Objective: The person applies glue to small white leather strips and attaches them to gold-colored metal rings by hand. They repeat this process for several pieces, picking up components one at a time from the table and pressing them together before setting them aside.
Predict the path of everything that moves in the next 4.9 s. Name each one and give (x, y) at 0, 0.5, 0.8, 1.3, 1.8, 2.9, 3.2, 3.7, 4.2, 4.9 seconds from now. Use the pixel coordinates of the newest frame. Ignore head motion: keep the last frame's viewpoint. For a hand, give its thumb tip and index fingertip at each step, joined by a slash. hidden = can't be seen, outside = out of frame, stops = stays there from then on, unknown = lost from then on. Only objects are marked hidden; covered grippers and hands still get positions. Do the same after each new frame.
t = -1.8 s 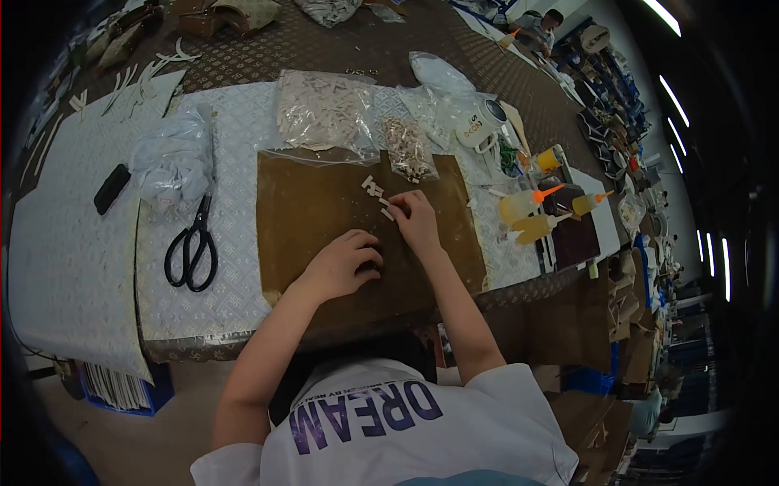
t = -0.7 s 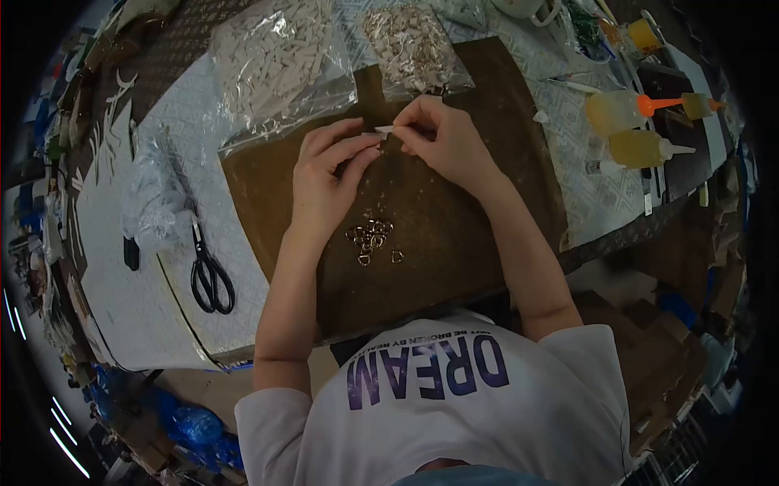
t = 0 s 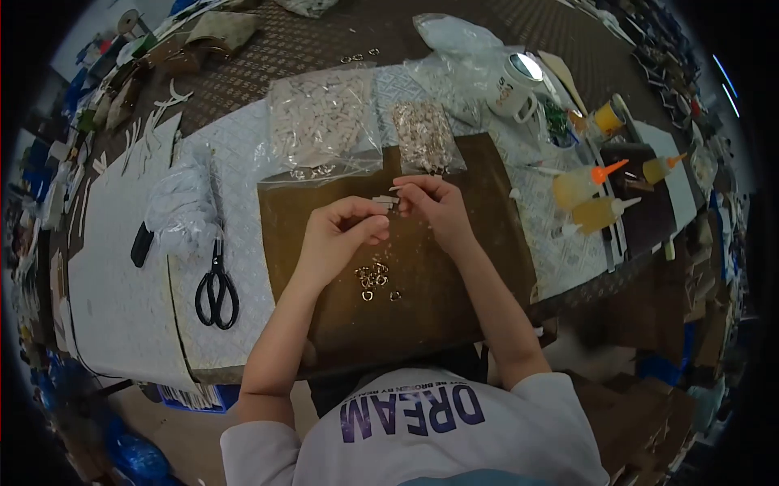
small white glue bottle: (567, 230) (567, 230) (567, 230) (567, 230) (567, 230) (567, 230) (567, 230) (567, 228) (341, 181) (346, 199)
small white leather strip: (396, 188) (336, 188) (329, 199) (331, 201) (328, 207) (330, 200) (349, 219) (345, 220) (300, 199) (315, 206)
gold metal ring: (351, 196) (317, 193) (321, 200) (325, 202) (330, 204) (330, 199) (347, 218) (343, 217) (297, 199) (312, 206)
left hand: (379, 218)/(381, 212) (308, 194)/(313, 185) (314, 201)/(323, 190) (317, 203)/(324, 192) (322, 208)/(329, 197) (323, 212)/(324, 200) (336, 222)/(340, 211) (334, 222)/(337, 211) (286, 204)/(292, 194) (302, 207)/(308, 199)
right hand: (406, 189)/(397, 184) (345, 183)/(343, 180) (339, 195)/(337, 193) (340, 197)/(338, 193) (337, 202)/(341, 193) (337, 203)/(340, 193) (500, 243)/(511, 243) (551, 227)/(564, 220) (336, 202)/(338, 168) (348, 208)/(338, 186)

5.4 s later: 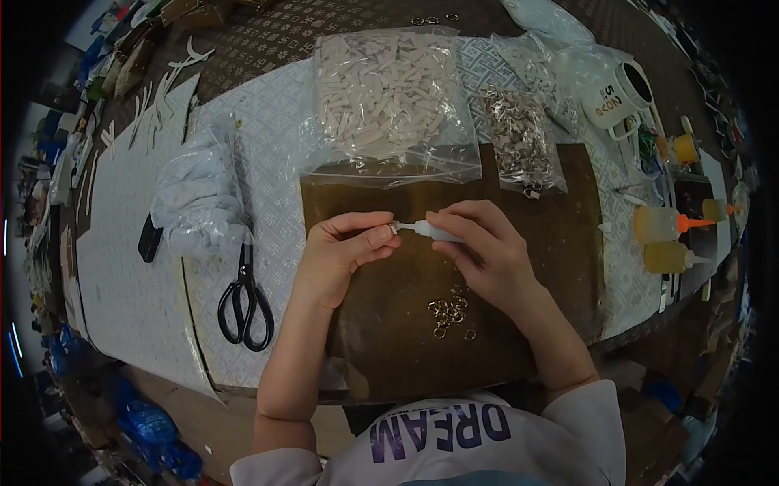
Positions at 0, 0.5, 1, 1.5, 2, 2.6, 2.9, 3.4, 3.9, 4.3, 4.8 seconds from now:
small white glue bottle: (438, 230) (449, 219) (446, 224) (441, 233) (456, 209) (483, 194) (485, 194) (511, 214) (479, 232) (478, 235) (479, 223)
small white leather strip: (394, 227) (392, 222) (394, 224) (401, 231) (393, 221) (403, 232) (404, 233) (397, 232) (374, 226) (386, 231) (413, 245)
small white leather strip: hidden hidden hidden hidden hidden hidden hidden (468, 215) (454, 237) (454, 241) (445, 238)
left hand: (383, 229)/(387, 216) (371, 226)/(381, 211) (376, 225)/(383, 212) (391, 233)/(394, 219) (376, 225)/(382, 210) (394, 233)/(394, 220) (396, 234)/(397, 222) (393, 229)/(369, 233) (374, 226)/(341, 242) (389, 232)/(350, 246) (404, 246)/(371, 256)
right hand: (442, 245)/(437, 219) (448, 235)/(447, 205) (446, 238)/(443, 208) (446, 244)/(443, 218) (462, 215)/(450, 199) (499, 192)/(472, 170) (499, 192)/(475, 169) (476, 209)/(484, 193) (461, 242)/(467, 227) (464, 244)/(472, 230) (450, 244)/(452, 238)

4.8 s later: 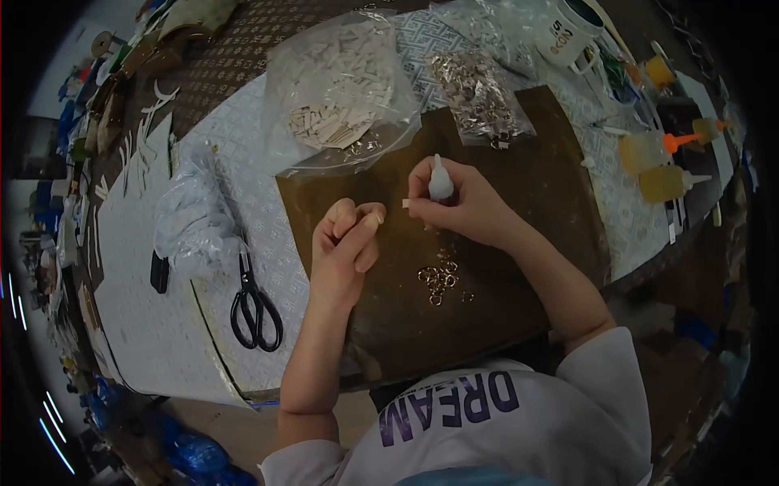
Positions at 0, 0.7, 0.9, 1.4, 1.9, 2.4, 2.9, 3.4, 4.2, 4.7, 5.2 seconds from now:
small white glue bottle: (441, 182) (434, 201) (431, 198) (450, 165) (465, 159) (442, 185) (442, 186) (437, 192) (432, 168) (411, 186) (413, 191)
small white leather strip: (380, 217) (397, 220) (387, 217) (377, 218) (377, 218) (377, 218) (377, 218) (377, 218) (377, 218) (377, 218) hidden
gold metal ring: hidden (397, 215) (387, 213) (371, 214) (371, 214) hidden hidden hidden hidden hidden hidden
small white leather strip: (407, 203) (401, 217) (394, 215) (418, 175) (418, 174) (401, 203) (395, 210) (395, 217) (371, 201) stops
gold metal ring: hidden hidden hidden hidden (429, 237) (379, 203) (387, 212) (393, 213) (368, 202) stops
left hand: (370, 220)/(342, 235) (394, 225)/(392, 210) (381, 216)/(381, 206) (451, 269)/(455, 251) (422, 243)/(423, 232) (367, 207)/(372, 190) (374, 216)/(382, 199) (389, 220)/(385, 204) (360, 208)/(360, 193) (354, 205)/(356, 193) (359, 207)/(362, 195)
right hand: (414, 208)/(415, 202) (407, 221)/(411, 215) (406, 216)/(406, 215) (425, 181)/(424, 176) (433, 172)/(426, 167) (413, 204)/(411, 196) (408, 208)/(402, 203) (404, 216)/(408, 205) (414, 196)/(422, 161) (417, 198)/(403, 172) (418, 205)/(407, 179)

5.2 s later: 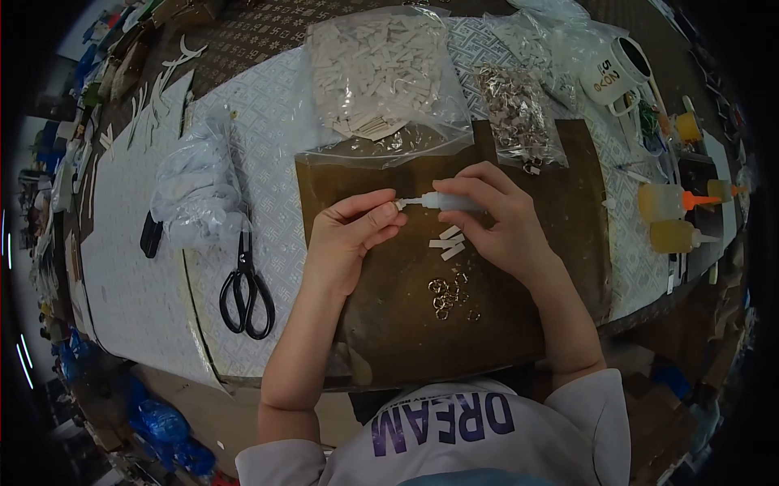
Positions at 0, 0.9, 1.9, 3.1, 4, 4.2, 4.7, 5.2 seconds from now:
small white glue bottle: (448, 202) (483, 159) (481, 215) (486, 197) (477, 219) (476, 217) (461, 221) (477, 227)
small white leather strip: (400, 204) (404, 209) (400, 218) (406, 217) (397, 223) (392, 216) (383, 211) (395, 224)
small white leather strip: (449, 232) (449, 232) (451, 232) (437, 194) (424, 223) (423, 218) (418, 227) (420, 251)
left hand: (386, 207)/(390, 194) (395, 213)/(394, 199) (387, 206)/(362, 211) (404, 220)/(367, 233) (401, 222)/(363, 244) (395, 220)/(358, 241) (387, 213)/(350, 238) (393, 218)/(356, 237)
right hand: (450, 216)/(446, 188) (485, 170)/(479, 147) (461, 226)/(460, 216) (452, 210)/(456, 205) (440, 234)/(434, 217) (441, 229)/(434, 219) (433, 233)/(429, 226) (445, 260)/(437, 256)

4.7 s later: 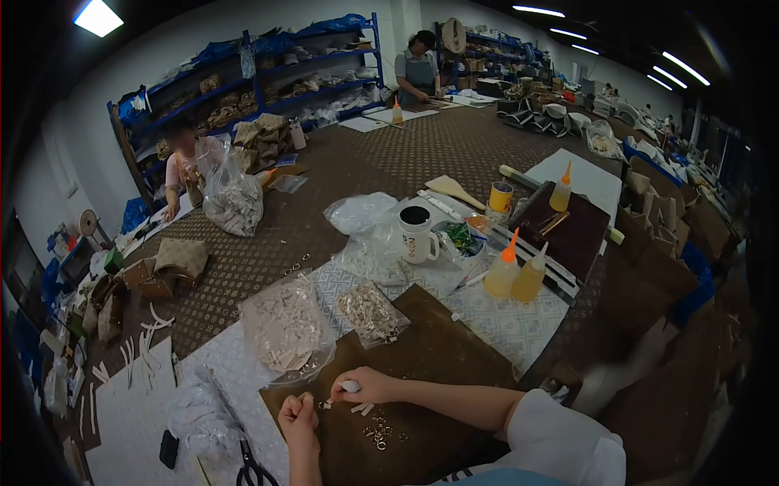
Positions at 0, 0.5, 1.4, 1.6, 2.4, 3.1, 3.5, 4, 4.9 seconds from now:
small white glue bottle: (351, 386) (353, 384) (349, 381) (350, 381) (347, 384) (356, 363) (359, 356) (361, 364) (356, 371)
small white leather strip: (309, 399) (320, 403) (328, 392) (329, 394) (323, 398) (325, 404) stops
small white leather strip: (331, 400) (333, 408) (326, 391) (328, 392) (323, 398) (327, 374) (330, 366) (329, 371) (324, 384)
bunch of white leather strips: (363, 408) (363, 408) (363, 408) (363, 408) (363, 408) (368, 411) (374, 409) (372, 414) (368, 425)
left hand: (310, 397)/(297, 414) (315, 400)/(301, 414) (319, 395)/(316, 386) (324, 398)/(322, 390) (316, 398)/(318, 393) (357, 409)/(355, 402) (370, 415)/(368, 403) (378, 425)/(376, 414) (314, 397)/(315, 388)
right hand: (338, 398)/(336, 397) (345, 406)/(343, 407) (332, 393)/(331, 388) (335, 394)/(336, 389) (331, 395)/(330, 395) (337, 377)/(332, 370) (341, 368)/(339, 366) (337, 372)/(336, 371) (334, 382)/(330, 378)

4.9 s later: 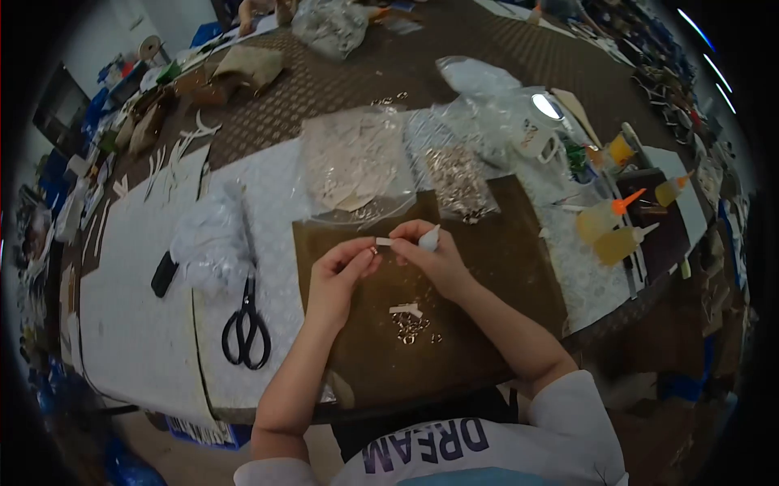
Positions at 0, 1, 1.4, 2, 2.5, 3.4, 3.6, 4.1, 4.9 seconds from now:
small white glue bottle: (428, 241) (417, 254) (420, 252) (419, 252) (415, 221) (400, 242) (401, 244) (416, 227) (421, 210)
small white leather strip: (383, 242) (382, 257) (380, 258) (382, 255) (353, 240) (365, 248) stops
gold metal ring: (374, 250) (381, 254) (378, 256) (362, 247) (349, 241) (362, 248) stops
left hand: (365, 253)/(369, 242) (376, 260)/(376, 247) (371, 259)/(374, 249) (374, 265)/(377, 254) (341, 243)/(342, 234) (355, 250)/(355, 241) stops
right hand: (397, 244)/(393, 236) (390, 261)/(391, 254) (387, 260)/(389, 255) (387, 258)/(390, 259) (405, 239)/(410, 220) (395, 254)/(393, 232) (397, 255)/(395, 235) (406, 234)/(408, 218) (423, 213)/(417, 206)

